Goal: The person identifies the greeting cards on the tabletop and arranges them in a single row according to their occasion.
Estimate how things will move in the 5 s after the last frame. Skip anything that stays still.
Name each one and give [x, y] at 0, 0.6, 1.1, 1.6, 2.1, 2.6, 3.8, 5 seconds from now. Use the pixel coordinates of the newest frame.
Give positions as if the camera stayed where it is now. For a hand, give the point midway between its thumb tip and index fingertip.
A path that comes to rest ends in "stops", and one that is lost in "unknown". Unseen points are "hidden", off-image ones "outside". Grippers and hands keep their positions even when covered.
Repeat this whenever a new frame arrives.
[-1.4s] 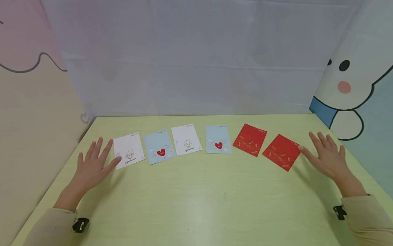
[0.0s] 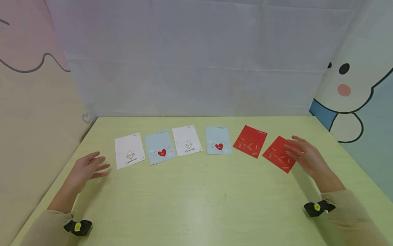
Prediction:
left hand: [100, 154] [102, 156] [103, 156] [106, 156] [106, 156] [106, 156] [111, 157] [114, 156]
right hand: [292, 137] [253, 137] [226, 137] [205, 140] [187, 140] [172, 141] [145, 151] [141, 155]

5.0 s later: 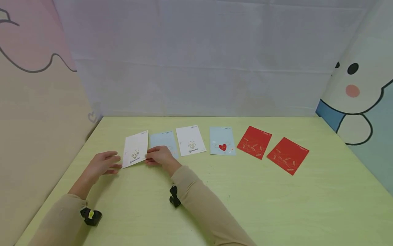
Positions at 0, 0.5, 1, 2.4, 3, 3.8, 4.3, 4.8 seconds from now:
white greeting card with diamond: [136, 149] [135, 150] [135, 152] [138, 170] [126, 186] [121, 195] [120, 196] [119, 199]
left hand: [118, 155] [118, 156] [121, 157] [123, 170] [113, 182] [109, 190] stops
right hand: [144, 154] [145, 156] [146, 157] [153, 167] [144, 181] [139, 188] stops

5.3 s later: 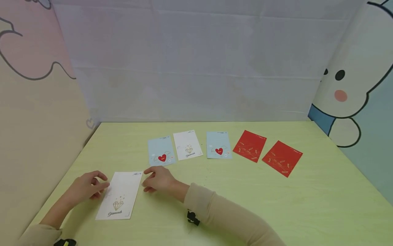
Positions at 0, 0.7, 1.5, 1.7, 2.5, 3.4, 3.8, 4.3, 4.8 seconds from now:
left hand: [108, 183] [136, 166] [161, 160] [163, 158] [172, 148] [175, 147] stops
right hand: [142, 180] [162, 167] [181, 156] [185, 154] [199, 144] stops

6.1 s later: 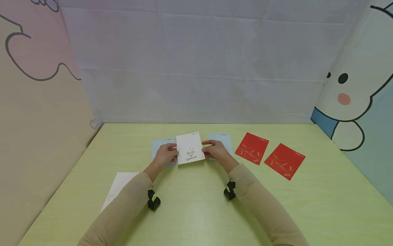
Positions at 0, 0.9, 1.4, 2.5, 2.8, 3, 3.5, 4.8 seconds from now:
white greeting card with diamond: [190, 148] [186, 152] [182, 156] [170, 172] [166, 179] [163, 183] [158, 191] [154, 196]
left hand: [177, 148] [172, 151] [166, 155] [155, 168] [150, 175] [148, 179] [144, 188] [142, 191]
right hand: [200, 147] [198, 152] [194, 154] [184, 170] [180, 176] [177, 180] [173, 187] [169, 192]

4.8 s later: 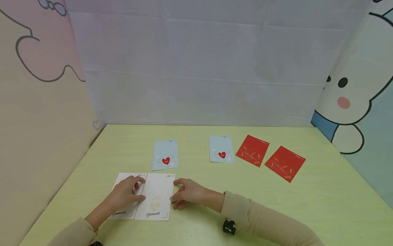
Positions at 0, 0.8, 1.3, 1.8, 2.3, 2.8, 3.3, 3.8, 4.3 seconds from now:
left hand: [144, 191] [144, 190] [155, 174] [167, 162] [167, 154] [152, 150] [147, 152] [149, 152] [152, 152]
right hand: [170, 192] [170, 187] [182, 174] [204, 157] [214, 150] [205, 148] [192, 150] [183, 152] [182, 152]

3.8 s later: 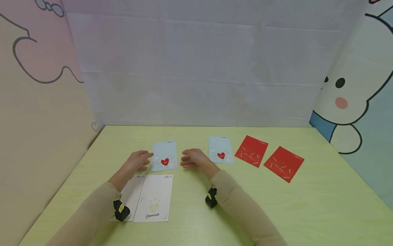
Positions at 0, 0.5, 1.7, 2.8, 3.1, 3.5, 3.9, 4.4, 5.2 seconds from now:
light blue greeting card with red heart: [165, 156] [165, 155] [169, 152] [184, 157] [187, 161] [191, 165] [195, 173] [198, 184] [196, 195]
left hand: [148, 154] [151, 154] [156, 151] [170, 155] [172, 158] [177, 162] [180, 170] [182, 180] [181, 191]
right hand: [182, 153] [181, 153] [184, 154] [195, 157] [199, 160] [204, 164] [208, 171] [210, 180] [208, 188]

